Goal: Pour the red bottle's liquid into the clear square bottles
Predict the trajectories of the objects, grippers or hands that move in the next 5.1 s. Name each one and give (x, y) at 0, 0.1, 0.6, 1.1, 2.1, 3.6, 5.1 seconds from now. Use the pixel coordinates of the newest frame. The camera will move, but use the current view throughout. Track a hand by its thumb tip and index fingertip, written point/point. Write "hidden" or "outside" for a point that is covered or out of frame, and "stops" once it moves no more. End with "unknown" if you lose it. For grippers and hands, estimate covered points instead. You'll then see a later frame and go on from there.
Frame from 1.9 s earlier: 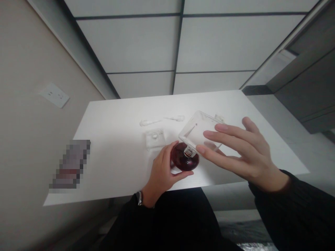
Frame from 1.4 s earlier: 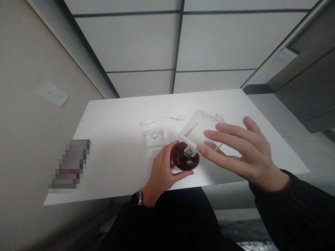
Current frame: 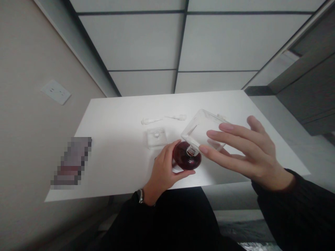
larger clear square bottle: (204, 132) (203, 133) (203, 133) (203, 133) (205, 136) (206, 138) (224, 147)
right hand: (214, 141)/(197, 149) (214, 140)/(197, 149) (212, 142)/(196, 150) (209, 144)/(195, 153) (206, 149)/(192, 158) (208, 149)/(191, 165) (215, 161)/(245, 130)

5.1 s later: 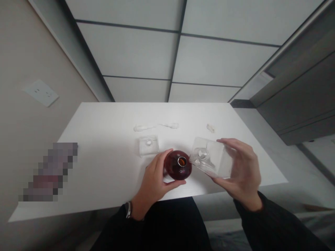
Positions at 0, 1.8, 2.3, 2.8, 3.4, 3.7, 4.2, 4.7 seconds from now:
larger clear square bottle: (213, 158) hidden (197, 152) (193, 154) (187, 157) (185, 156) (178, 159) (193, 156)

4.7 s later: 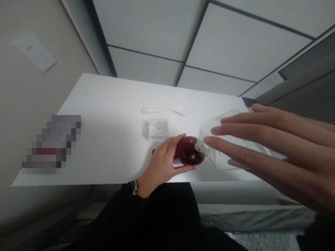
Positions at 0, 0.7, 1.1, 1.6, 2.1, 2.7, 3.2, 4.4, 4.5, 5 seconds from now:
round dark red bottle: (189, 151) (189, 151) (188, 151) (187, 147) (188, 124) (188, 123) (188, 123) (180, 145) (181, 145) (181, 142)
larger clear square bottle: (227, 139) (236, 141) (229, 148) (215, 149) (206, 150) (210, 141) (220, 139) stops
left hand: (196, 169)/(187, 135) (195, 168)/(185, 135) (193, 167)/(185, 136) (188, 157)/(188, 129) (189, 133)/(192, 109) (158, 135)/(152, 113) (155, 139)/(151, 116) (155, 136)/(147, 116) (154, 137)/(147, 117) (155, 139)/(149, 122)
right hand: (250, 161)/(210, 144) (225, 154)/(245, 125) (222, 158)/(244, 135) (212, 155)/(230, 141) (207, 160)/(216, 141) (214, 148)/(221, 133) (199, 141)/(220, 122) (174, 157)/(188, 133) (175, 156)/(188, 133) (176, 152)/(191, 131)

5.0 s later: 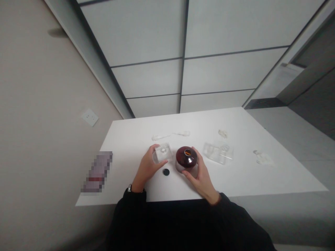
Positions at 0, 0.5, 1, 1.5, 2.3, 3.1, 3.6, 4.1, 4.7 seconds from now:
smaller clear square bottle: (162, 153) (160, 150) (163, 146) (165, 146) (168, 144) (171, 142) stops
left hand: (166, 161)/(159, 147) (163, 157)/(154, 142) (167, 152)/(159, 135) (166, 151)/(164, 135) (169, 147)/(168, 136) (170, 146)/(170, 136) (169, 147)/(172, 137) stops

